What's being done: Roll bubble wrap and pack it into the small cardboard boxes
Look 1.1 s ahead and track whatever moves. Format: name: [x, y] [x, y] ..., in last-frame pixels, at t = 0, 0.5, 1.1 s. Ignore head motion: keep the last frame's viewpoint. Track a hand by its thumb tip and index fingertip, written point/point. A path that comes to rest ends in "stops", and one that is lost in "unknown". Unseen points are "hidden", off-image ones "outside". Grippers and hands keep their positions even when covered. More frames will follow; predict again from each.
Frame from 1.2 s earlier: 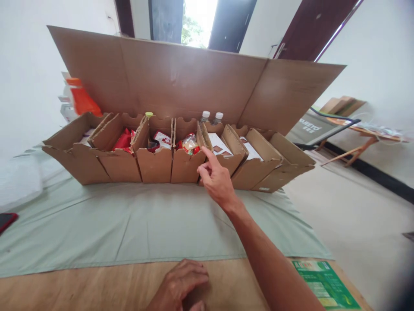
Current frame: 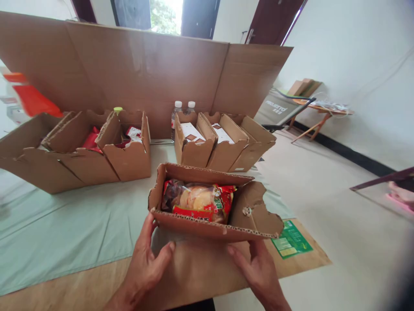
small cardboard box with red cracker bag: [207, 206] [208, 203] [224, 182]
left hand: [168, 239]/[161, 211] [170, 244]/[160, 217] [195, 234]/[184, 197]
right hand: [232, 246]/[235, 231] [233, 229]/[235, 226] [239, 203]/[240, 197]

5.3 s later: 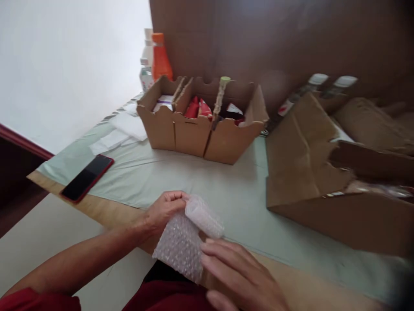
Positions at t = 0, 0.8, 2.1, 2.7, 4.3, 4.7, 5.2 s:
long bubble wrap strip: [189, 233] [230, 248] [241, 237] [240, 235] [246, 262] [244, 224] [247, 224]
left hand: [195, 202]/[191, 205] [215, 227]/[210, 229] [191, 194]/[191, 182] [210, 242]/[224, 222] [195, 276]/[235, 260] [217, 240]/[226, 216] [226, 264]/[244, 245]
right hand: [217, 285]/[203, 260] [296, 251]/[279, 248] [334, 265]/[331, 252] [306, 282]/[296, 258] outside/[251, 310] [282, 306]/[283, 284] [266, 278]/[252, 266]

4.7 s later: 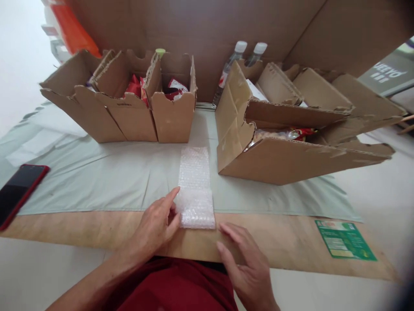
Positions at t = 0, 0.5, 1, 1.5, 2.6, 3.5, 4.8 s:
small cardboard box with red cracker bag: [294, 147] [294, 147] [294, 147] [294, 147] [294, 147] [308, 147] [310, 185]
long bubble wrap strip: [196, 190] [194, 189] [196, 198] [196, 202] [190, 224] outside [258, 184]
left hand: [175, 211]/[180, 189] [180, 228]/[190, 207] [177, 215]/[185, 204] [182, 212]/[190, 201] [202, 224]/[197, 219] [264, 167]/[287, 170] [249, 209]/[233, 177]
right hand: [222, 241]/[219, 225] [213, 225]/[201, 221] [215, 230]/[209, 222] [211, 221]/[205, 210] [210, 244]/[211, 224] outside unknown

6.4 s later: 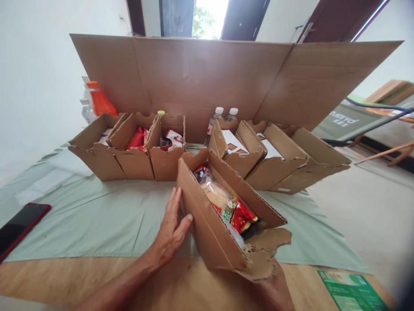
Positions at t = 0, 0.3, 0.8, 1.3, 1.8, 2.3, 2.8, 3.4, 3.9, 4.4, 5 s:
small cardboard box with red cracker bag: [223, 212] [224, 203] [213, 190] [203, 149] stops
left hand: [188, 215]/[179, 190] [205, 256]/[195, 209] [190, 234]/[186, 205] [184, 192]/[184, 182] [189, 201]/[191, 189] [188, 200]/[190, 188] [189, 200]/[194, 194] [190, 200]/[194, 196] [186, 196]/[187, 188] [195, 181]/[186, 167] [142, 240]/[148, 233]
right hand: [238, 254]/[237, 240] [240, 245]/[237, 237] [229, 230]/[225, 232] [221, 194]/[217, 199] [243, 166]/[239, 158] [240, 168]/[232, 168] [223, 167]/[241, 172] [233, 148]/[236, 154] [245, 149]/[241, 157] [240, 161]/[236, 157] [175, 154]/[170, 151]

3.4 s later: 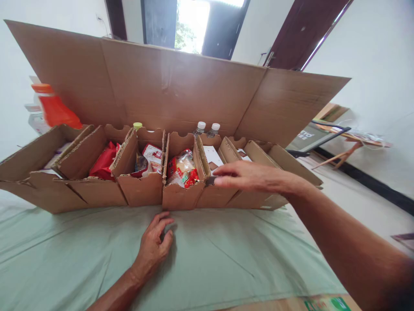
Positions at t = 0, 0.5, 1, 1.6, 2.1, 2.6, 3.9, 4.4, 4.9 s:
small cardboard box with white carton: [217, 168] [215, 155] stops
small cardboard box with maroon pouch: [142, 169] [142, 169] [142, 169] [139, 169] outside [197, 283] [191, 226] stops
wide bubble wrap sheet: outside outside outside outside outside outside outside outside [87, 286]
left hand: [169, 230]/[174, 224] [163, 227]/[166, 215] [175, 208]/[165, 189] [99, 308]/[111, 290] outside/[67, 280] outside/[135, 270] [41, 260]/[56, 242] [2, 190]/[1, 187] outside
right hand: [215, 173]/[218, 177] [227, 175]/[224, 183] [222, 183]/[218, 179] [150, 179]/[144, 174] outside outside unknown

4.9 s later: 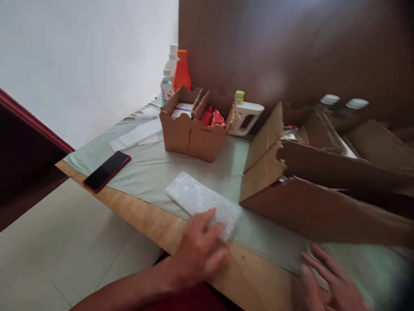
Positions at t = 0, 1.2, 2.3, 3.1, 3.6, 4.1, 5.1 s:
wide bubble wrap sheet: [202, 202] [226, 225] [207, 251] [197, 216] [199, 212] [209, 225] [202, 220]
left hand: [218, 248]/[221, 230] [197, 207]/[203, 193] [174, 207]/[182, 195] [190, 205]/[196, 194] [187, 210]/[194, 200] [176, 220]/[179, 220] [173, 208]/[167, 208]

